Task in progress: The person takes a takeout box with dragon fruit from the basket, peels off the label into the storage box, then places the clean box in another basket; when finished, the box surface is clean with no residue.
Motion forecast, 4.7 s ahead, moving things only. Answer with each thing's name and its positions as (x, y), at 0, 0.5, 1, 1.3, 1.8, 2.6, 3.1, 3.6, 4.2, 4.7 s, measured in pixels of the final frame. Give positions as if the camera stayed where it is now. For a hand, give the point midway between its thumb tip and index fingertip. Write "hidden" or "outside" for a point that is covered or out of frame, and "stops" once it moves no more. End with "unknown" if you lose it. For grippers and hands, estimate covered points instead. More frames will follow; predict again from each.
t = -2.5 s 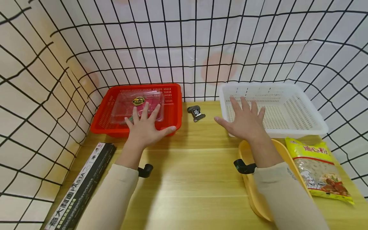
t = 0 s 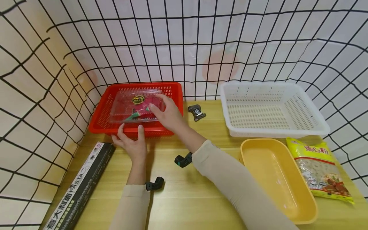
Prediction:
clear plastic takeout box with dragon fruit: (137, 106) (137, 106) (137, 106) (137, 106) (137, 106) (138, 106) (138, 104) (138, 103) (147, 97) (158, 90)
black and gold sticker label: (138, 100) (138, 100) (138, 100) (138, 100) (138, 100) (138, 100) (137, 99) (137, 99) (147, 89) (164, 81)
right hand: (156, 100) (157, 97) (155, 98) (155, 101) (155, 103) (156, 103) (154, 101) (154, 100) (166, 93) (187, 94)

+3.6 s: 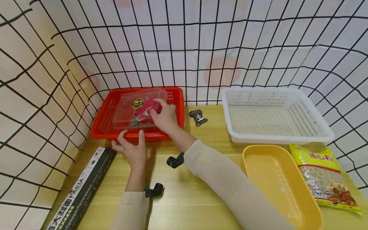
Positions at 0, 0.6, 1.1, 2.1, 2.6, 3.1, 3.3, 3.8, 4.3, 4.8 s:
clear plastic takeout box with dragon fruit: (140, 108) (148, 102) (159, 95) (184, 115) (186, 129) (192, 153) (192, 159) (199, 164) (200, 170) (199, 171)
black and gold sticker label: (138, 103) (148, 94) (165, 86) (196, 107) (198, 122) (200, 145) (199, 152) (204, 157) (201, 162) (201, 163)
right hand: (156, 105) (168, 97) (188, 99) (219, 125) (223, 138) (230, 153) (230, 159) (234, 163) (231, 166) (231, 168)

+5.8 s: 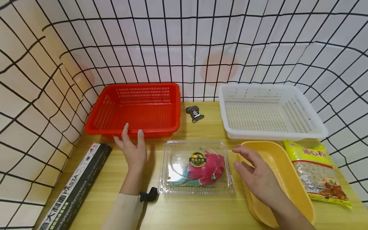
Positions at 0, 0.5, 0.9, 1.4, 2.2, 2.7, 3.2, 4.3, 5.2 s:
black and gold sticker label: (198, 160) (198, 160) (198, 160) (198, 160) (197, 161) (197, 161) (197, 160) (200, 151) (204, 152)
left hand: (138, 127) (154, 137) (173, 146) (175, 147) (175, 150) stops
right hand: (235, 155) (224, 147) (204, 152) (196, 155) (196, 154) (197, 154) (198, 153) (200, 146) (209, 147)

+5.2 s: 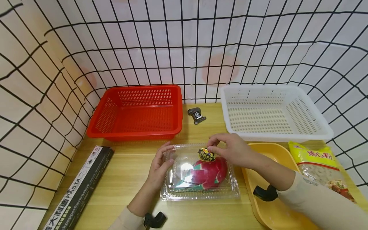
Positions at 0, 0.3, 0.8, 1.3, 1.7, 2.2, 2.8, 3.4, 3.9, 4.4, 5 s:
black and gold sticker label: (206, 155) (221, 156) (247, 160) (255, 166) (256, 167) stops
left hand: (176, 153) (176, 153) (176, 153) (176, 153) (176, 153) (176, 153) (176, 154) (176, 153) (172, 152) (177, 152) (174, 146)
right hand: (211, 149) (225, 149) (250, 154) (259, 160) (259, 162) (261, 157) (284, 127) (272, 137) stops

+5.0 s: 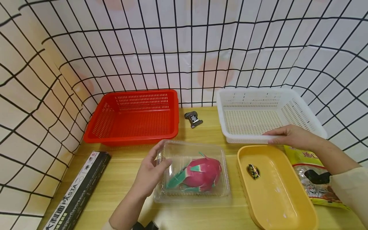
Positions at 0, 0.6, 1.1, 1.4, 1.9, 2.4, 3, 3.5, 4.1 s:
clear plastic takeout box with dragon fruit: (192, 172) (188, 144) (202, 116) (217, 110) (233, 106) (239, 108) (246, 110) (249, 114) (253, 119)
left hand: (170, 149) (156, 127) (173, 104) (191, 96) (213, 88) (227, 88) (238, 89) (242, 104) (238, 113)

